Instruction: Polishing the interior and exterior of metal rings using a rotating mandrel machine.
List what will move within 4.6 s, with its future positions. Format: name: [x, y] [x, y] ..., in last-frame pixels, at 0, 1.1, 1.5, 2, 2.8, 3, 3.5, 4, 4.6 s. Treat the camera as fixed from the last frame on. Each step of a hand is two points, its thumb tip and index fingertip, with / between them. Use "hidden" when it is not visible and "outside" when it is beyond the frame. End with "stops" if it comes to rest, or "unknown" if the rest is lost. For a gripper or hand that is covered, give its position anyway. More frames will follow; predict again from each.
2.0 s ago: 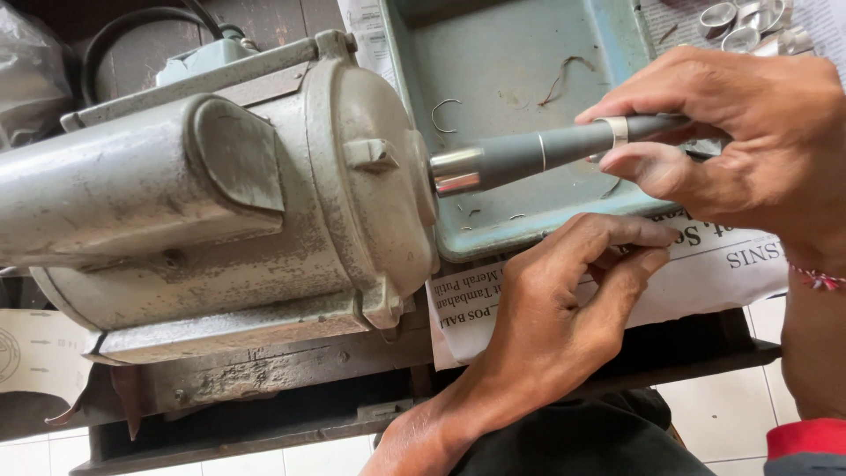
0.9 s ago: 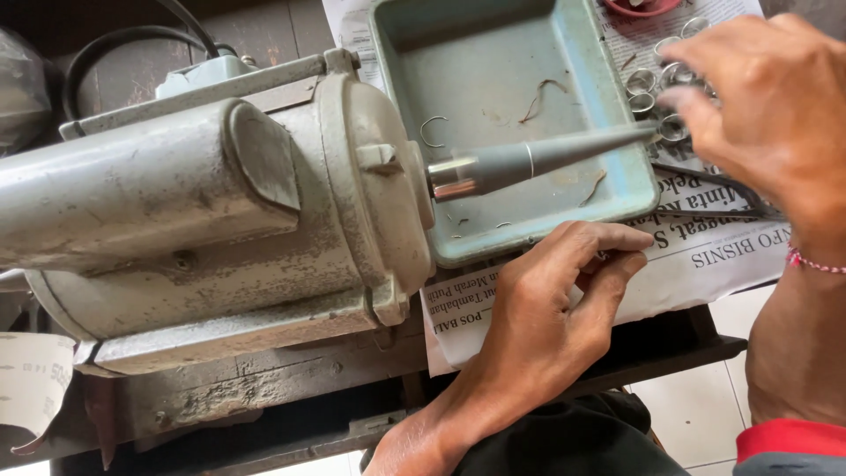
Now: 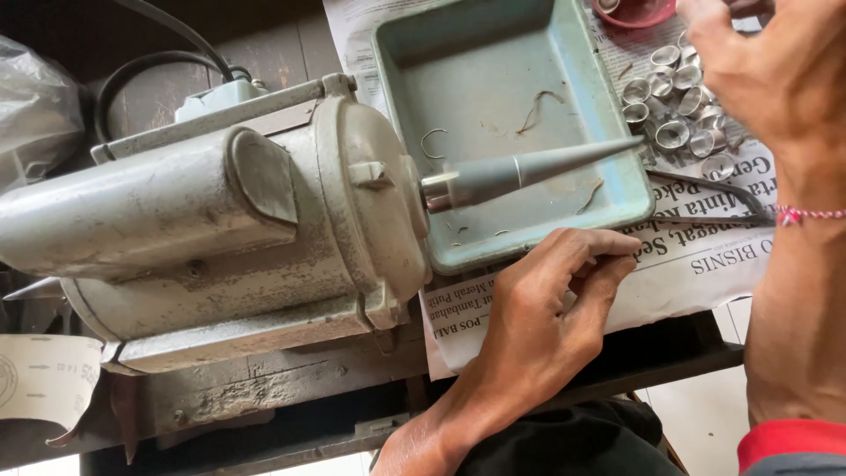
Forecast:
silver metal ring: hidden [640, 128] [642, 139] [604, 153] [586, 161] [581, 162] [558, 166] [548, 168] [559, 162]
right hand: outside/[719, 30] [635, 155]/[657, 102] [630, 151]/[644, 121] [609, 176]/[609, 131] [571, 181]/[590, 144] [568, 182]/[583, 142] [543, 187]/[554, 145] [532, 181]/[552, 153] [552, 173]/[551, 137]

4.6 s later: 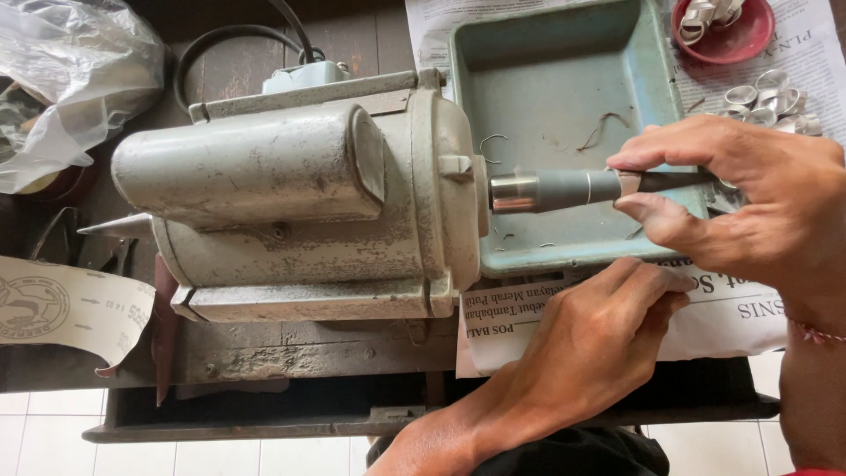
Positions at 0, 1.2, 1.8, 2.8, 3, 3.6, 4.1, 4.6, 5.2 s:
silver metal ring: [628, 184] [627, 182] [633, 180] [647, 185] [646, 182] [642, 184] [647, 183] stops

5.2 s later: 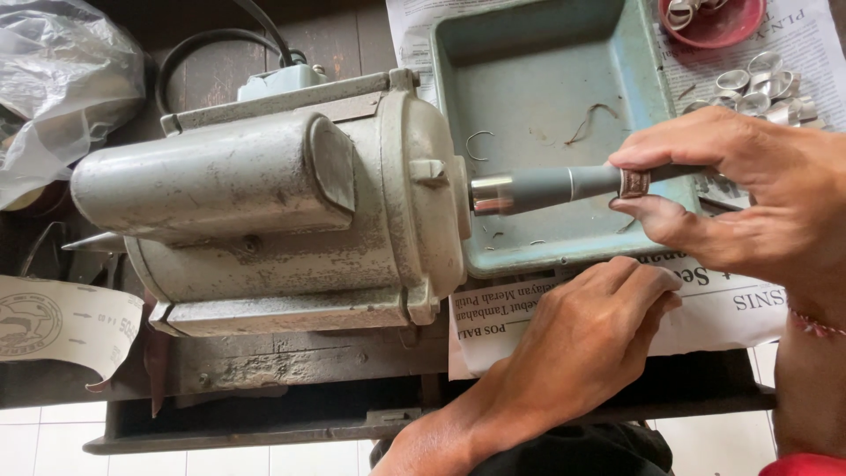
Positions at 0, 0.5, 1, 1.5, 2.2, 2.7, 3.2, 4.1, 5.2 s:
silver metal ring: [633, 182] [633, 183] [631, 179] [638, 178] [626, 181] [653, 172] [732, 144] [722, 138] [651, 176]
left hand: [668, 300]/[667, 291] [667, 302]/[668, 290] [667, 303]/[667, 291] [668, 304]/[665, 292] [667, 303]/[663, 294] [664, 301]/[657, 300] [666, 301]/[654, 307] [654, 299]/[661, 308] [679, 298]/[696, 294]
right hand: [616, 200]/[624, 149] [622, 204]/[626, 148] [620, 197]/[615, 157] [623, 201]/[633, 154] [620, 188]/[633, 152] [654, 171]/[654, 145] [728, 148]/[743, 126] [701, 181]/[721, 117] [629, 196]/[640, 152]

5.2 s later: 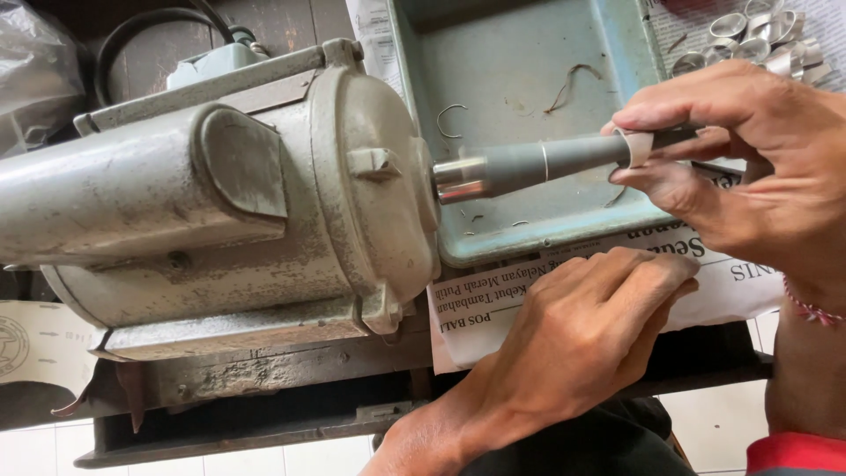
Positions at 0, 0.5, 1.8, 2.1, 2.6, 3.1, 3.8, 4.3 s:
silver metal ring: [634, 147] [630, 147] [616, 149] [617, 151] [613, 150] stops
left hand: [669, 281]/[688, 276] [633, 289]/[678, 284] [648, 283]/[667, 288] [641, 288]/[667, 288] [648, 294]/[668, 287] [641, 296]/[661, 292] [641, 293]/[657, 298] [637, 289]/[654, 301]
right hand: [611, 172]/[622, 120] [612, 179]/[628, 117] [607, 174]/[621, 117] [605, 174]/[626, 118] [603, 177]/[624, 117] [603, 177]/[596, 137] [597, 178]/[626, 113] [593, 168]/[611, 117]

